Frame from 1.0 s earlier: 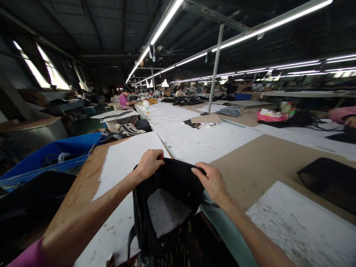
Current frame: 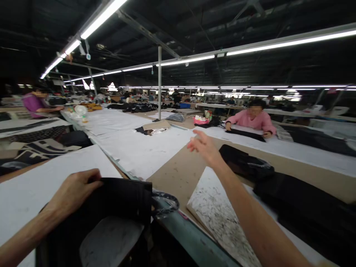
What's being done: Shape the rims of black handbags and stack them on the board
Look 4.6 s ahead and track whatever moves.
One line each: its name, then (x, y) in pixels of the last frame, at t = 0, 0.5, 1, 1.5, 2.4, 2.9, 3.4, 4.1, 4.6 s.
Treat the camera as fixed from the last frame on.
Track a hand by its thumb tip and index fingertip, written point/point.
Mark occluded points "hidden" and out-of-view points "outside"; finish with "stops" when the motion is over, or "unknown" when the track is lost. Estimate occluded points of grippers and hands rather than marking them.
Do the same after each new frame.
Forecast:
black handbag with wrapped handle: (110, 229) (110, 230) (109, 225) (107, 227) (101, 227) (105, 227) (104, 231) (115, 243) (120, 234)
right hand: (193, 138)/(195, 131) (144, 188)/(145, 176) (135, 179)/(137, 182) (116, 177)/(120, 179) (115, 176)/(123, 178) (103, 176)/(108, 179) (135, 174)/(142, 181) (129, 192)/(131, 188) (115, 186)/(120, 185)

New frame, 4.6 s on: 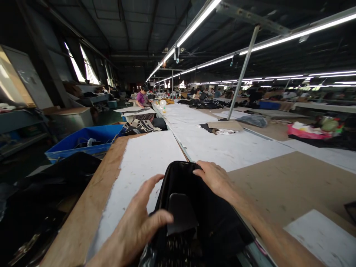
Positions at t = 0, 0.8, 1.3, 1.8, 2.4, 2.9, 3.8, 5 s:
black handbag with wrapped handle: (197, 211) (188, 207) (186, 204) (188, 207) (198, 211) (196, 211) (194, 211) (182, 214)
left hand: (172, 205)/(163, 173) (143, 185)/(149, 179) (141, 188)/(147, 179) (142, 181)/(145, 185) (163, 181)/(171, 169) (164, 183)/(163, 177) (178, 170)/(178, 172) (183, 171)/(181, 173)

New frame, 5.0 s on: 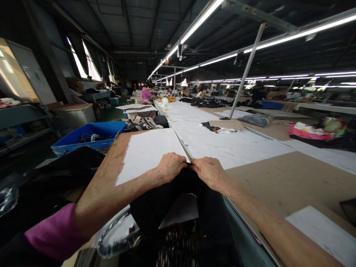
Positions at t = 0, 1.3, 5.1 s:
left hand: (185, 165)/(184, 168) (152, 189)/(149, 199) (200, 220)/(196, 196)
right hand: (192, 165)/(194, 168) (180, 165)/(184, 166) (299, 166)/(303, 169)

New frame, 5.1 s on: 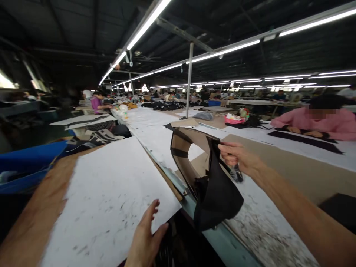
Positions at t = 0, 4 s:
black handbag with wrapped handle: (206, 178) (136, 211)
left hand: (163, 225)/(159, 202) (140, 168)/(147, 162)
right hand: (219, 147)/(223, 149) (160, 188)/(159, 181)

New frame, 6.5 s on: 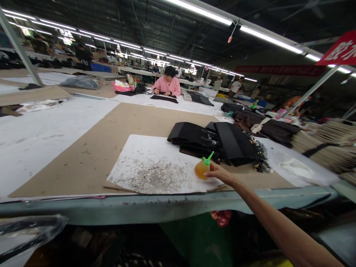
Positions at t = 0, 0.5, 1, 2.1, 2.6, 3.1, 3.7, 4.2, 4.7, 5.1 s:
right hand: (205, 174)/(200, 162) (193, 228)/(196, 230) outside outside outside outside outside outside outside outside

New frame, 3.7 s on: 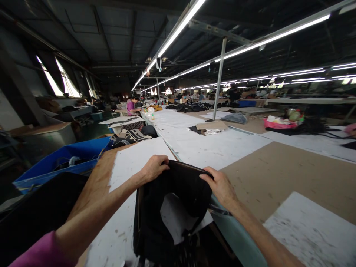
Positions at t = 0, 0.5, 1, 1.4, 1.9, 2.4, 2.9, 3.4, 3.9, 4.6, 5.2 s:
black handbag with wrapped handle: (171, 206) (176, 202) (178, 201) (178, 203) (178, 203) (178, 206) (177, 203) (179, 204) (180, 204) (172, 209) (166, 212)
left hand: (169, 167)/(169, 167) (169, 168)/(175, 162) (172, 167)/(177, 166) (173, 165)/(177, 167) (174, 165)/(178, 167) (176, 167)/(178, 166) (175, 164)/(177, 168) (173, 164)/(176, 168) (146, 159)/(148, 156) (121, 213)/(128, 198) (129, 206)/(135, 193)
right hand: (202, 174)/(201, 174) (207, 173)/(205, 175) (208, 173)/(207, 177) (209, 173)/(208, 175) (188, 165)/(190, 169) (177, 164)/(179, 167) (216, 176)/(215, 181) (208, 176)/(211, 186) (172, 166)/(172, 165) (185, 172)/(184, 175) (180, 176)/(172, 167)

